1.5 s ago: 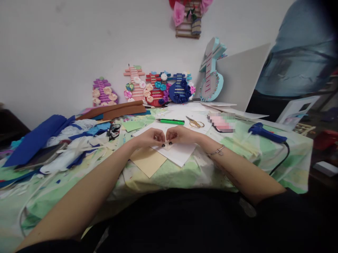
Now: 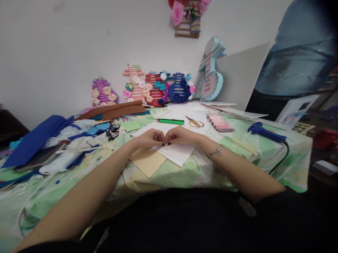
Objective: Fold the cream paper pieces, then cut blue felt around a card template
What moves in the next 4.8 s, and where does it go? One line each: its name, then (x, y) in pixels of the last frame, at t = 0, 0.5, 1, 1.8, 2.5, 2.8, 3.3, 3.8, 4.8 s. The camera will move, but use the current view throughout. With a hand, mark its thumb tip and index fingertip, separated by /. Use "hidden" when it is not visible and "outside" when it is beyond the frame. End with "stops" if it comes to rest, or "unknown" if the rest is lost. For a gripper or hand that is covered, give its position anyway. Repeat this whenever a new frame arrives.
folded cream paper piece: (166, 145) (166, 145) (165, 142) (166, 142) (165, 140) (164, 140) (164, 139) (161, 140) (160, 132)
left hand: (165, 145)/(164, 145) (164, 147)/(168, 150) (163, 159)/(170, 152) (168, 166)/(173, 151) (169, 168)/(173, 150) (169, 168)/(173, 151) (168, 166)/(171, 153) (160, 151)/(154, 142) (161, 145)/(155, 130)
right hand: (170, 142)/(166, 144) (171, 143)/(166, 145) (171, 142)/(166, 145) (173, 141)/(167, 141) (173, 142)/(168, 140) (172, 143)/(167, 140) (178, 136)/(171, 135) (171, 138)/(167, 130) (171, 130)/(166, 125)

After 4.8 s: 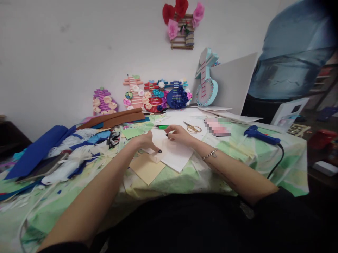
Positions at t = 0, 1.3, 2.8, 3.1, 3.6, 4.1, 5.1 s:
folded cream paper piece: (158, 138) (166, 140) (165, 144) (165, 144) (167, 139) (166, 139) (164, 143)
left hand: (160, 151)/(154, 136) (157, 134)/(159, 129) (161, 131)/(159, 132) (162, 131)/(158, 133) (165, 133)/(159, 124) (160, 126)/(156, 125) (159, 125)/(158, 125)
right hand: (169, 136)/(165, 132) (170, 124)/(167, 120) (165, 133)/(162, 131) (164, 134)/(162, 132) (167, 128)/(167, 128) (169, 128)/(164, 123) (167, 133)/(161, 129)

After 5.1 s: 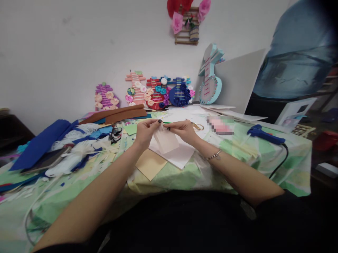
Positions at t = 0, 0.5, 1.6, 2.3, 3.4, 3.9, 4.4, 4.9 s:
left hand: (162, 121)/(161, 121) (164, 122)/(161, 122) (168, 124)/(167, 125) (168, 123)/(166, 125) (167, 122)/(165, 122) (166, 123)/(165, 125) (167, 124)/(166, 125) (169, 128)/(166, 125)
right hand: (170, 129)/(164, 125) (170, 131)/(164, 126) (168, 127)/(170, 128) (169, 126)/(169, 128) (169, 127)/(169, 128) stops

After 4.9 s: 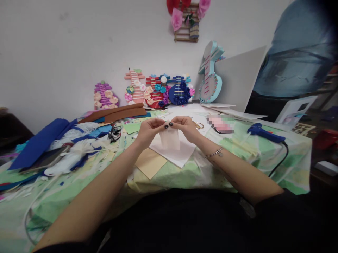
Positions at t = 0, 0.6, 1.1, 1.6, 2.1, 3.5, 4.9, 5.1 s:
folded cream paper piece: (170, 138) (170, 138) (167, 139) (167, 141) (168, 141) (166, 144) stops
left hand: (169, 127)/(166, 124) (168, 126)/(166, 124) (168, 126)/(165, 124) (169, 128)/(167, 126) (169, 128)/(167, 126) (172, 133)/(168, 124) stops
right hand: (170, 124)/(171, 126) (170, 123)/(173, 127) (168, 129)/(170, 125) (169, 124)/(171, 125) (169, 124)/(171, 125) (174, 118)/(173, 127) (169, 125)/(172, 127) (169, 125)/(171, 128)

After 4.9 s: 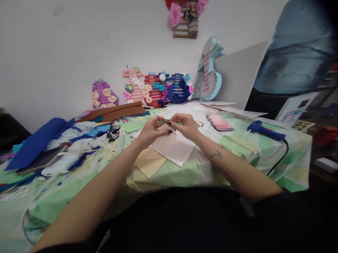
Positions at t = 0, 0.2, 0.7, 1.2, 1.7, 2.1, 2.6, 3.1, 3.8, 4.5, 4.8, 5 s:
folded cream paper piece: (165, 143) (166, 143) (166, 142) (165, 141) (165, 139) (165, 137) (165, 141) (167, 137) stops
left hand: (173, 132)/(166, 122) (172, 131)/(166, 123) (171, 130)/(166, 125) (169, 126)/(166, 126) (169, 126)/(166, 126) (167, 124)/(164, 123) (169, 126)/(167, 126) (167, 124)/(166, 126) (165, 125)/(165, 125) (164, 130)/(167, 128) stops
right hand: (168, 123)/(171, 125) (168, 123)/(170, 126) (168, 123)/(171, 126) (169, 122)/(172, 124) (172, 118)/(174, 126) (170, 121)/(172, 124) (168, 123)/(171, 125) (172, 120)/(174, 123) (169, 122)/(170, 124) (171, 129)/(170, 129) stops

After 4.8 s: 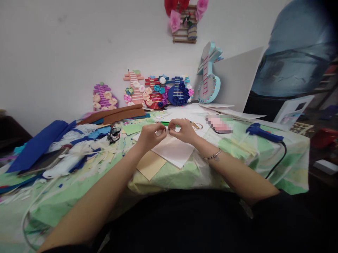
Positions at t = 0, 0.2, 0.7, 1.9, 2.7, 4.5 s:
folded cream paper piece: (166, 138) (166, 138) (166, 135) (166, 134) (157, 124) (159, 141)
left hand: (164, 131)/(166, 131) (163, 131)/(165, 131) (161, 129)/(162, 130) (159, 129)/(162, 128) (148, 121)/(150, 120) (172, 135)/(163, 139)
right hand: (172, 130)/(171, 131) (173, 130)/(170, 130) (174, 128)/(172, 128) (175, 128)/(171, 128) (173, 133)/(164, 111) (165, 134)/(160, 135)

